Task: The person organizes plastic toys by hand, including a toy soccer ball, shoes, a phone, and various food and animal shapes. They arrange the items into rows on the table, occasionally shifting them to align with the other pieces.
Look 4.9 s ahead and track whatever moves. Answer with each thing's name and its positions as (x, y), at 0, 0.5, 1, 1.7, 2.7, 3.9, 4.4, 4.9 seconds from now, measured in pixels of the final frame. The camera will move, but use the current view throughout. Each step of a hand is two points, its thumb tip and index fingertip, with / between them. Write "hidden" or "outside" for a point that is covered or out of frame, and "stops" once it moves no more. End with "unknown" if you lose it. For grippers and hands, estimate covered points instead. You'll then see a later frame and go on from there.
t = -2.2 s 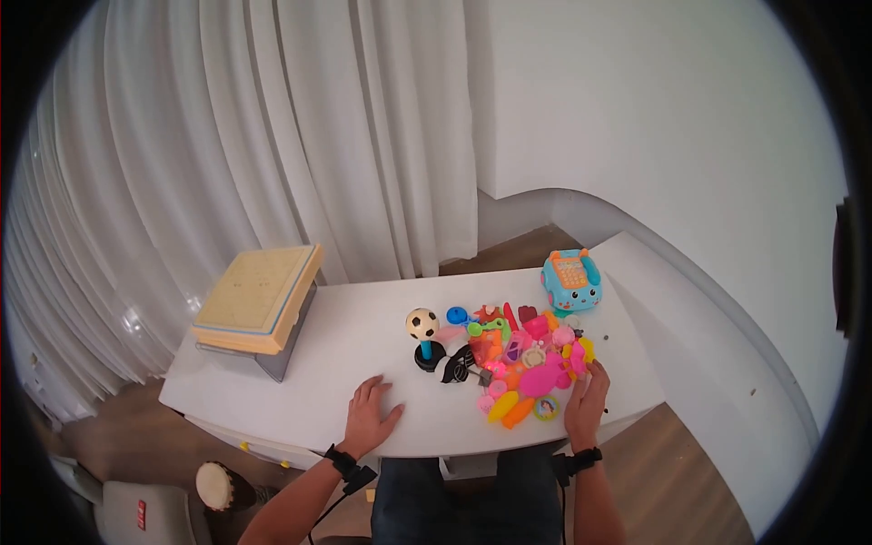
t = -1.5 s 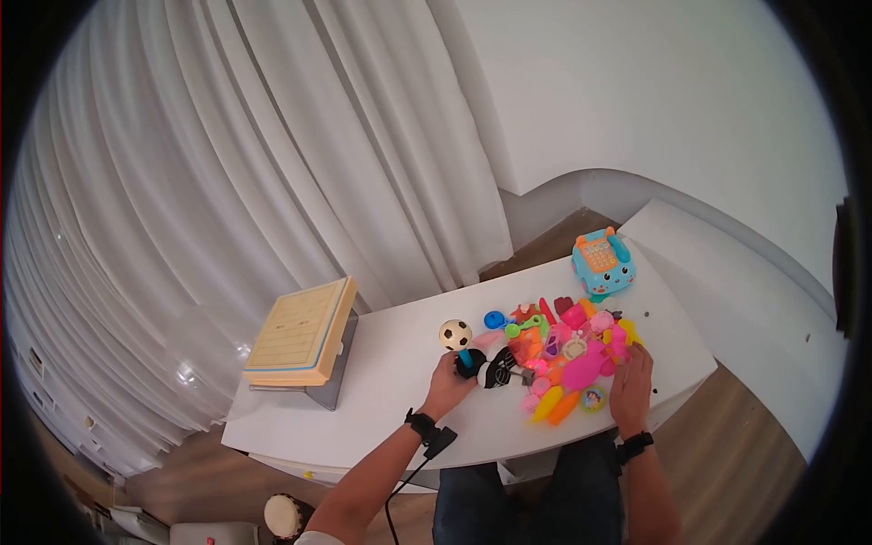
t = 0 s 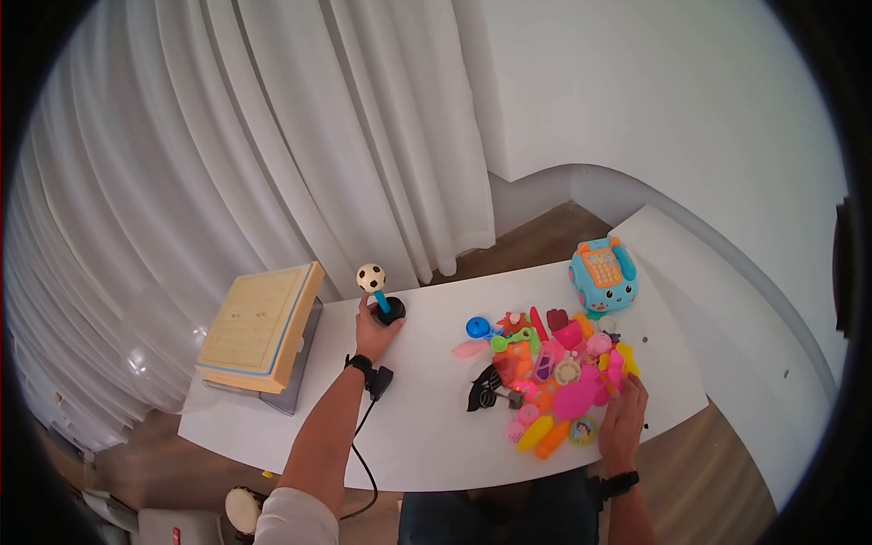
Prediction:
left hand: (403, 323)/(367, 295) (401, 321)/(359, 298) (399, 321)/(356, 298) (404, 323)/(361, 295) (403, 321)/(358, 294) (395, 378)/(385, 359) (393, 408)/(392, 397) (389, 408)/(388, 399)

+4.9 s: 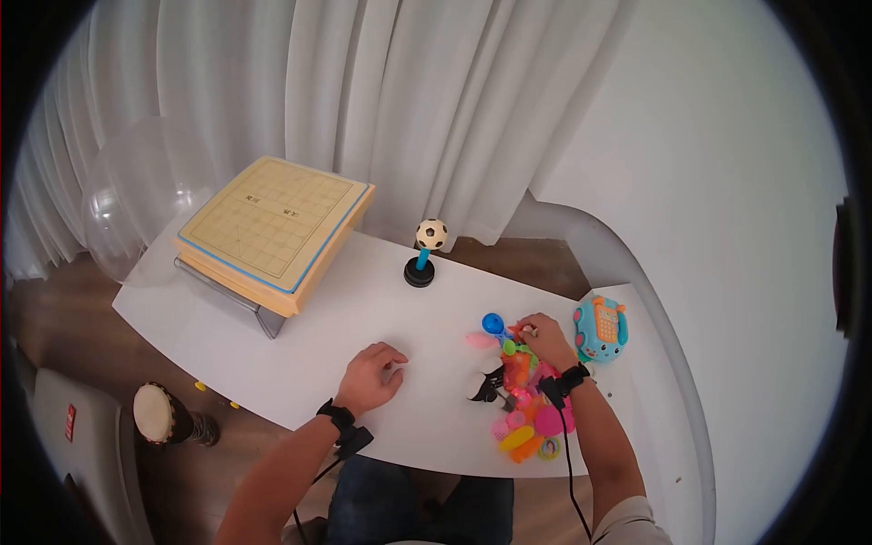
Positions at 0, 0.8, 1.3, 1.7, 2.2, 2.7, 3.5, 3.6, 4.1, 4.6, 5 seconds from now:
black toy with white markings: (489, 386) (488, 387) (483, 385) (520, 319) (559, 312) stops
dark red toy food piece: (555, 347) (555, 347) (555, 347) (555, 347) (555, 347) (555, 347) (555, 347) (555, 347) (541, 332) (526, 317) (536, 302)
round blue toy lid: (492, 323) (492, 323) (492, 323) (492, 323) (492, 323) (492, 323) (492, 323) (491, 322) (467, 336) stops
pale pink toy fish: (481, 341) (481, 341) (481, 341) (481, 341) (481, 341) (481, 341) (481, 341) (479, 342) (466, 352) (452, 363) (451, 360)
green toy scoop: (512, 347) (512, 347) (512, 347) (512, 347) (512, 347) (512, 347) (512, 347) (508, 348) (480, 379) (474, 383) (474, 383)
left hand: (398, 372)/(401, 363) (399, 373)/(402, 367) (398, 372)/(401, 367) (399, 372)/(403, 367) (401, 370)/(404, 367) (400, 370)/(403, 367) (491, 351)/(495, 314) (500, 352)/(505, 317) (466, 382)/(477, 347) (455, 381)/(457, 342) (455, 383)/(459, 344)
right hand: (522, 333)/(520, 324) (485, 401)/(473, 372) (484, 394)/(473, 377) (522, 316)/(521, 306) (559, 310)/(561, 296) (569, 302)/(562, 283) (527, 343)/(530, 329) (514, 345)/(521, 330) (539, 351)/(547, 339) (508, 337)/(517, 329) (523, 316)/(528, 309)

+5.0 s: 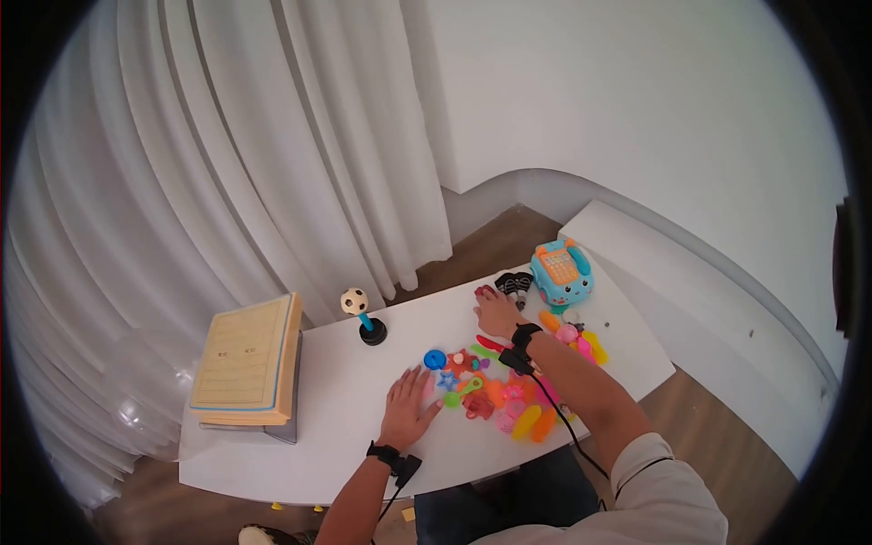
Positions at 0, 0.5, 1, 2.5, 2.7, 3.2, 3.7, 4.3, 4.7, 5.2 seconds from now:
small orange oval toy food: (549, 320) hidden hidden (465, 298) stops
red-orange toy starfish: (459, 361) (459, 361) (459, 361) (459, 361) (459, 361) (459, 361) (459, 361) (470, 360) (453, 302) (453, 307)
right hand: (478, 310)/(482, 301) (539, 314)/(540, 309) (534, 311)/(538, 302) (473, 315)/(465, 303) (478, 309)/(473, 296) (487, 302)/(483, 298) (610, 323)/(607, 316) (618, 366)/(619, 355) stops

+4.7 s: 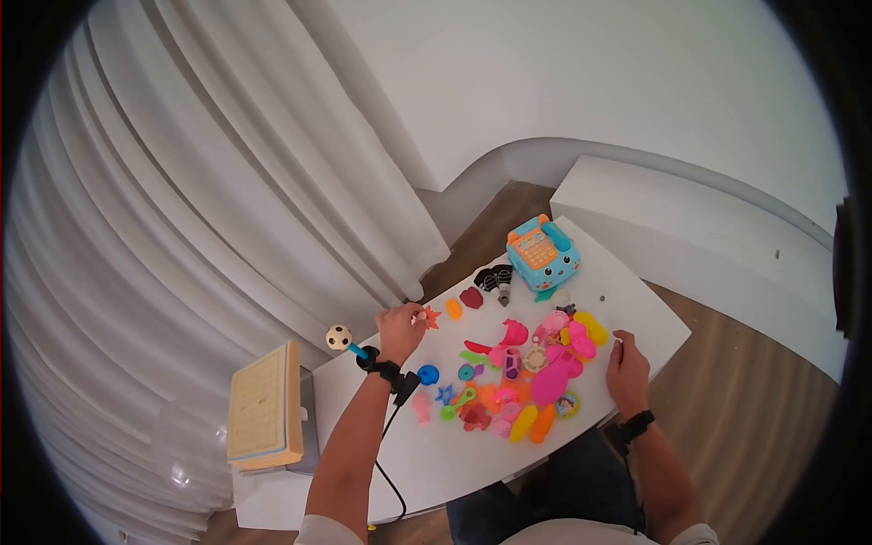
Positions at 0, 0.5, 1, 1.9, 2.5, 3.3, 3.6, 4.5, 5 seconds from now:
round blue toy lid: (428, 375) (428, 375) (427, 373) (412, 334) stops
red toy knife: (478, 347) (478, 347) (478, 347) (478, 347) (483, 353) (468, 390) (448, 427) (389, 344) (404, 354)
green toy fork: (473, 357) (473, 357) (473, 357) (473, 357) (473, 357) hidden hidden (401, 362) (387, 359)
left hand: (423, 322)/(421, 313) (432, 324)/(424, 309) (432, 378)/(422, 365) (416, 342)/(401, 316) (471, 368)/(474, 352) (446, 399)/(449, 391) (428, 427)/(434, 417) (380, 420)/(376, 411) (408, 395)/(390, 377)
right hand: (617, 345)/(616, 335) (618, 345)/(616, 336) (616, 346)/(615, 337) (617, 344)/(615, 336) (617, 344)/(615, 337) (549, 371)/(543, 357) (455, 434)/(456, 430) (390, 365)/(402, 360) (403, 360)/(402, 342)

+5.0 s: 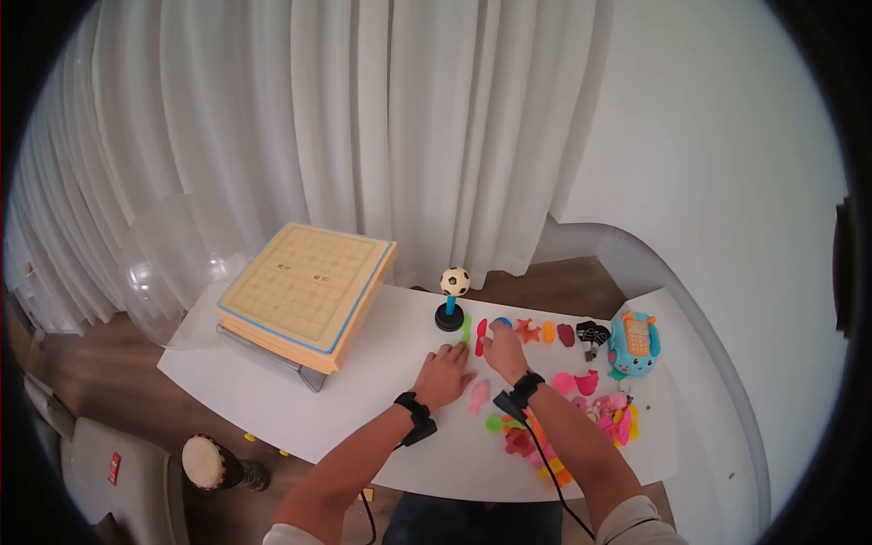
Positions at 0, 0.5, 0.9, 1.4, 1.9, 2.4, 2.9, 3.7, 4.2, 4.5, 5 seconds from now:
pale pink toy fish: (480, 395) (480, 395) (480, 395) (480, 395) (480, 395) hidden hidden (430, 350) stops
round pink scalloped toy: (564, 383) (564, 383) (564, 383) (564, 383) (564, 383) (564, 383) (527, 378) (466, 366) (462, 368) stops
left hand: (472, 377)/(467, 350) (473, 369)/(467, 340) (456, 347)/(442, 319) (450, 333)/(419, 289) (467, 379)/(456, 347) (451, 415)/(459, 392) (431, 375)/(426, 359) (442, 360)/(428, 341) stops
right hand: (481, 342)/(491, 326) (492, 357)/(483, 334) (496, 357)/(485, 330) (496, 361)/(483, 335) (529, 374)/(516, 356) (618, 403)/(613, 395) (557, 386)/(554, 381) (472, 359)/(473, 352) (464, 377)/(462, 360) stops

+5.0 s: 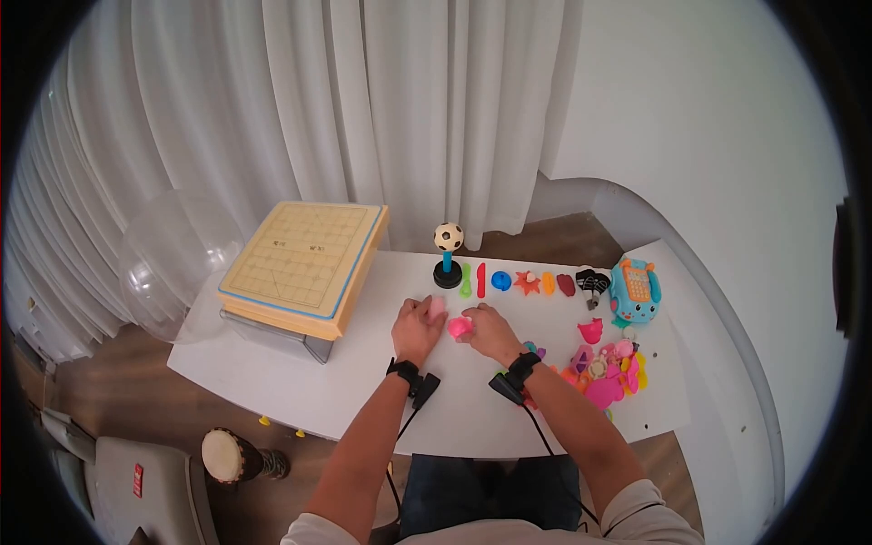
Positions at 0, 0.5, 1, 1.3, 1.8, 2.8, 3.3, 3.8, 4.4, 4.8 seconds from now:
hot pink toy cup: (591, 331) (591, 331) (591, 331) (569, 326) (526, 315) (580, 339) stops
light pink round toy: (624, 347) (624, 347) (624, 347) (624, 347) (624, 347) (624, 347) (624, 347) (623, 348) (496, 318) (487, 318)
left hand: (443, 316)/(431, 299) (445, 314)/(431, 298) (445, 320)/(431, 306) (438, 312)/(418, 296) (407, 332)/(398, 322) (416, 344)/(413, 334) stops
right hand: (465, 335)/(461, 315) (457, 335)/(459, 317) (461, 330)/(467, 314) (570, 321)/(564, 314) (526, 307)/(524, 304) (595, 309)/(599, 307) (647, 354)/(648, 345) (626, 343)/(622, 333) (502, 311)/(500, 310) (497, 312)/(494, 303)

